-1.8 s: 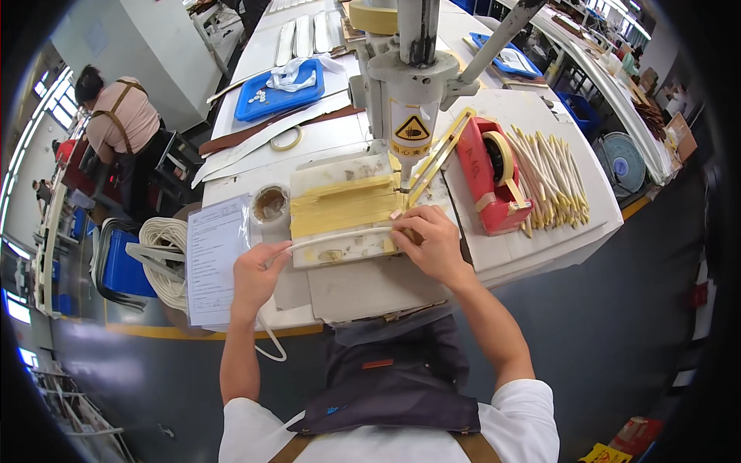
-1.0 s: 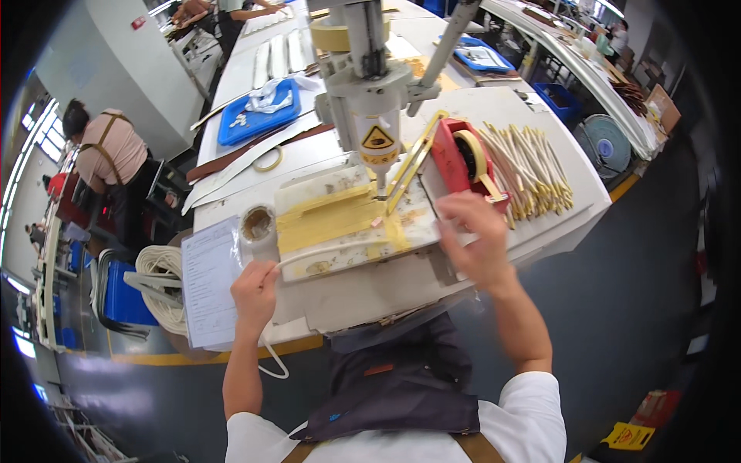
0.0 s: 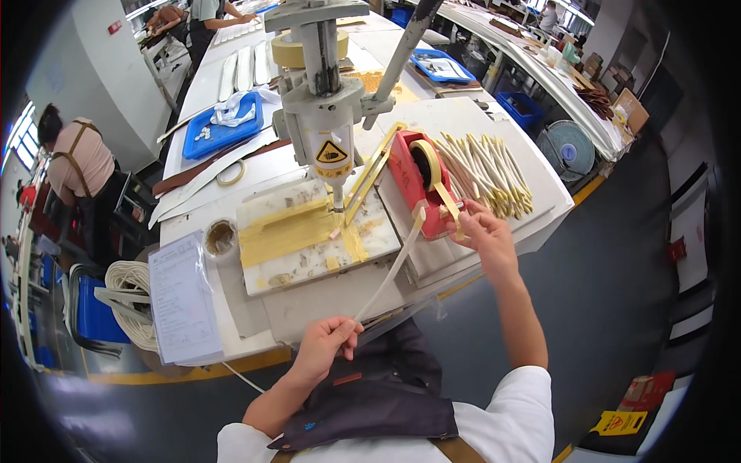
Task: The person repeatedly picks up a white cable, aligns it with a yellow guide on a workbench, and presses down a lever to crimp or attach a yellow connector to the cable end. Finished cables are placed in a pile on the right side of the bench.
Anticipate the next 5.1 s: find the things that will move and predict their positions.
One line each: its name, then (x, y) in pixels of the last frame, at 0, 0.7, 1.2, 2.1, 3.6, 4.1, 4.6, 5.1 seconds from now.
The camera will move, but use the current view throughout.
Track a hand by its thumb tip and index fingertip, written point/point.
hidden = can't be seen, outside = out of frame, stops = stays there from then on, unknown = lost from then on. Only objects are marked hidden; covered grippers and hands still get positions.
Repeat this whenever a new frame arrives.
long white cord: (364, 309) (382, 312) (371, 331) (403, 338) (391, 333) (387, 326) (373, 322) (337, 305)
strip of yellow masking tape: (456, 219) (382, 326) (381, 328) (401, 331) (393, 329) (385, 329) (375, 320) (345, 292)
left hand: (351, 321)/(360, 330) (372, 319)/(382, 320) (375, 330)/(373, 327) (394, 340)/(406, 351) (381, 339)/(393, 350) (377, 333)/(381, 345) (373, 333)/(364, 328) (339, 318)/(331, 309)
right hand: (463, 215)/(455, 221) (391, 326)/(398, 324) (383, 331)/(386, 324) (396, 323)/(398, 276) (390, 325)/(391, 302) (384, 337)/(378, 328) (404, 307)/(394, 292) (374, 249)/(366, 234)

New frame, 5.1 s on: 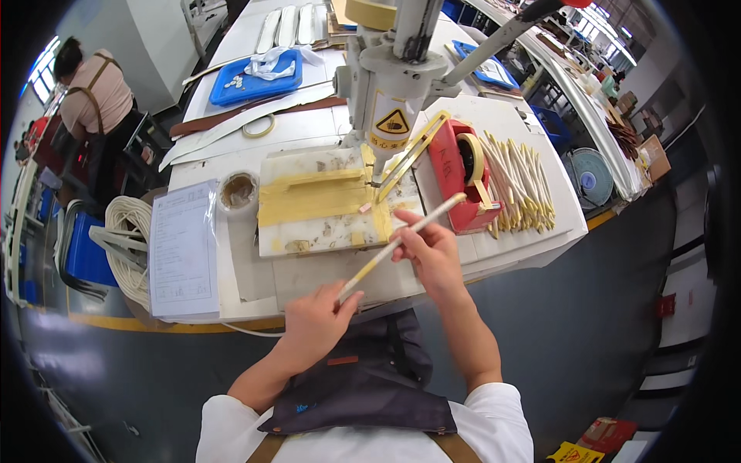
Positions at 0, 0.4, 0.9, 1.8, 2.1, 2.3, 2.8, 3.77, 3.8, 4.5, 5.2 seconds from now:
long white cord: (353, 284) (340, 255) (343, 218) (347, 219) (346, 215) (349, 218) (359, 214) (363, 211) (363, 210) (366, 206) (359, 208)
press lever with red knob: (505, 35) (505, 35) (505, 35) (505, 35) (505, 35) (505, 35) (505, 35) (505, 35) (505, 35) (505, 35) (485, 144)
strip of yellow masking tape: (365, 271) (356, 236) (361, 203) (364, 204) (364, 202) (367, 203) (372, 202) (375, 200) (375, 199) (382, 195) (369, 200)
left hand: (354, 297)/(347, 286) (326, 269)/(329, 259) (327, 236)/(333, 222) (333, 237)/(336, 225) (331, 234)/(335, 222) (333, 233)/(337, 223) (345, 230)/(347, 220) (350, 223)/(353, 217) (350, 224)/(353, 217) (356, 221)/(358, 217) (348, 223)/(350, 221)
right hand: (403, 232)/(396, 215) (394, 187)/(395, 178) (394, 166)/(411, 147) (398, 168)/(407, 157) (397, 170)/(404, 159) (397, 172)/(403, 161) (397, 177)/(405, 168) (395, 180)/(402, 166) (395, 181)/(402, 166) (479, 133)/(484, 111) (567, 249)/(536, 250)

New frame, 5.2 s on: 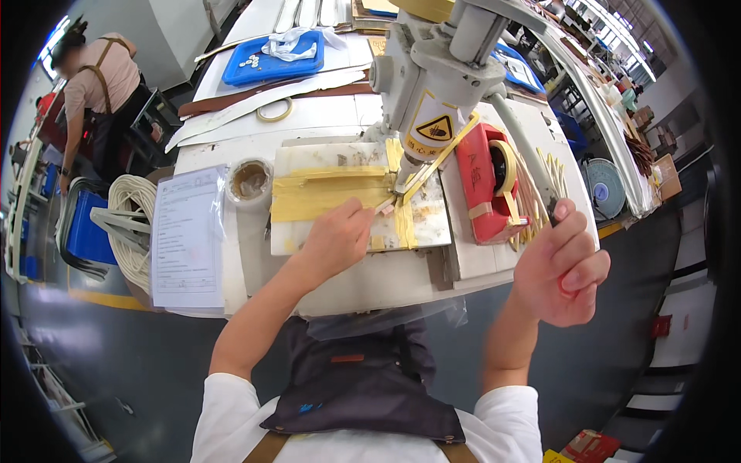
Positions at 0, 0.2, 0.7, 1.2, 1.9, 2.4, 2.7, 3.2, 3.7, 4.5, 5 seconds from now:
long white cord: (380, 208) (373, 209) (348, 206) (343, 193) (362, 301) (361, 332) (368, 340) (366, 327) (362, 302) (283, 233) (287, 235)
short white cord piece with yellow tips: hidden (431, 168) (431, 168) (434, 152) (404, 291) (401, 288) (410, 292) (495, 258) (555, 196) hidden hidden
press lever with red knob: (535, 168) (569, 136) (563, 50) (550, 63) stops
left hand: (367, 223)/(369, 221) (364, 218)/(365, 212) (355, 210)/(349, 204) (347, 197)/(343, 200) (371, 300)/(377, 301) (375, 345)/(374, 340) (382, 356)/(380, 345) (360, 337)/(368, 329) (352, 308)/(364, 304) (268, 246)/(265, 236) (269, 247)/(270, 243)
right hand: (598, 289)/(567, 284) (672, 196)/(644, 203) (553, 74)/(559, 51) (416, 197)/(409, 184) (412, 253)/(405, 234) (422, 228)/(412, 230) (424, 238)/(404, 232) (541, 217)/(531, 200) (553, 213)/(560, 202) (383, 231)/(387, 218) (388, 230)/(388, 220)

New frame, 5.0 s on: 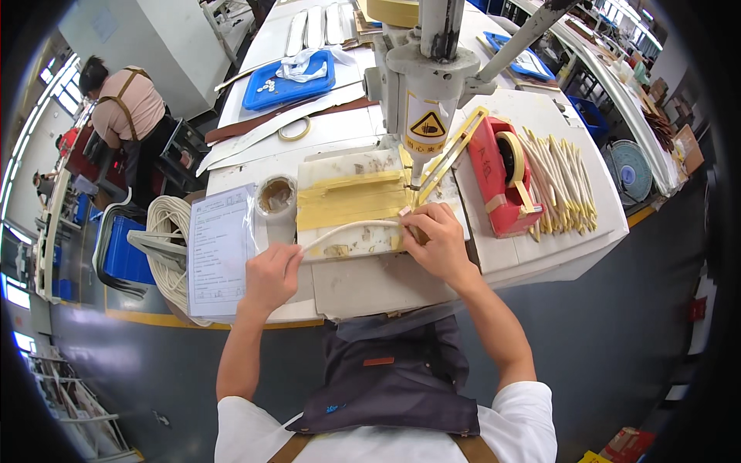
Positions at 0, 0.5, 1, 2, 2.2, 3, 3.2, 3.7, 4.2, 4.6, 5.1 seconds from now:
long white cord: (313, 243) (308, 237) (307, 237) (315, 259) (370, 286) (393, 289) (396, 289) (437, 300) (435, 316) (437, 331) (458, 334)
strip of yellow masking tape: (524, 197) (524, 197) (524, 197) (524, 197) (522, 196) (532, 218) (530, 218) (447, 329) (441, 318) (444, 329) (454, 329)
left hand: (297, 255)/(297, 252) (287, 246)/(287, 243) (291, 246)/(289, 242) (302, 273)/(306, 270) (359, 296)/(362, 297) (379, 301)/(390, 301) (383, 300)/(397, 297) (427, 311)/(433, 302) (437, 322)/(439, 311) (445, 332)/(441, 325) (448, 337)/(453, 355)
right hand: (408, 231)/(407, 222) (410, 232)/(409, 224) (411, 231)/(408, 219) (546, 184)/(544, 181) (526, 196)/(524, 207) (535, 227)/(528, 239) (529, 225)/(528, 237) (453, 327)/(465, 329) (446, 318)/(463, 315) (458, 323)/(463, 314) (456, 314)/(451, 303)

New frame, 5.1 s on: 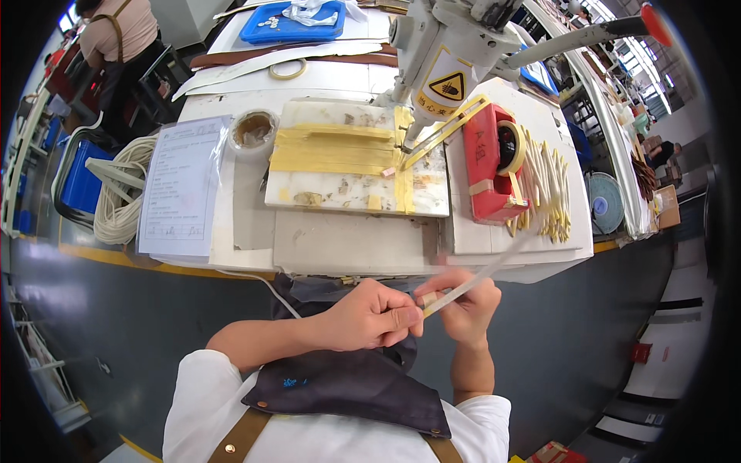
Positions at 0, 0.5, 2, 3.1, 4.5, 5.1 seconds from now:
long white cord: (427, 311) (431, 301) (421, 299) (363, 180) (385, 173) (388, 173)
strip of yellow masking tape: (428, 304) (442, 307) (421, 299) (388, 168) (400, 165) (399, 165)
left hand: (418, 312)/(419, 333) (423, 311)/(429, 289) (409, 300)/(416, 311) (351, 192)/(351, 185) (355, 197)/(375, 177) (359, 193)/(377, 176)
right hand: (426, 290)/(425, 277) (450, 317)/(444, 288) (447, 293)/(427, 296) (430, 136)/(446, 134) (423, 154)/(441, 133) (424, 154)/(434, 144)

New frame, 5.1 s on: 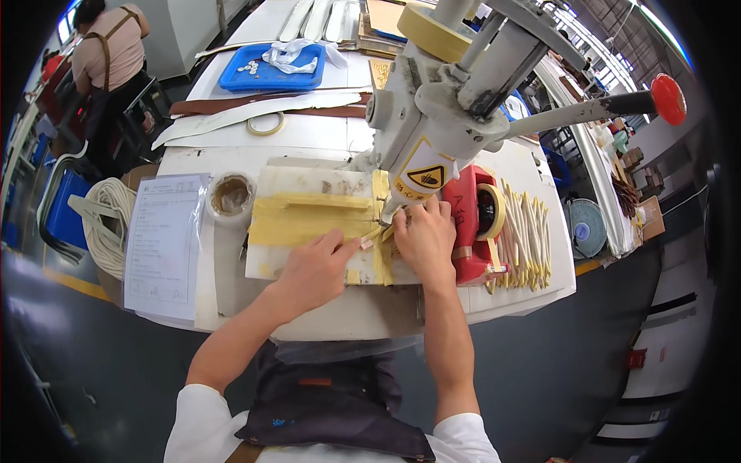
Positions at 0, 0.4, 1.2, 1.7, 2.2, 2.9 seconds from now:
long white cord: (366, 238) (365, 238) (357, 238) (364, 235) (362, 239) (335, 230)
press lever with red knob: (585, 112) (585, 112) (585, 112) (585, 112) (545, 218) (592, 123)
left hand: (338, 261)/(355, 244) (338, 259)/(357, 242) (339, 252)/(353, 240) (342, 252)/(357, 239) (339, 258)/(355, 240) (334, 241)/(335, 225)
right hand: (402, 217)/(412, 204) (402, 209)/(414, 192) (396, 205)/(408, 184) (638, 155)/(608, 103) (602, 325)/(583, 326) (659, 76)/(605, 45)

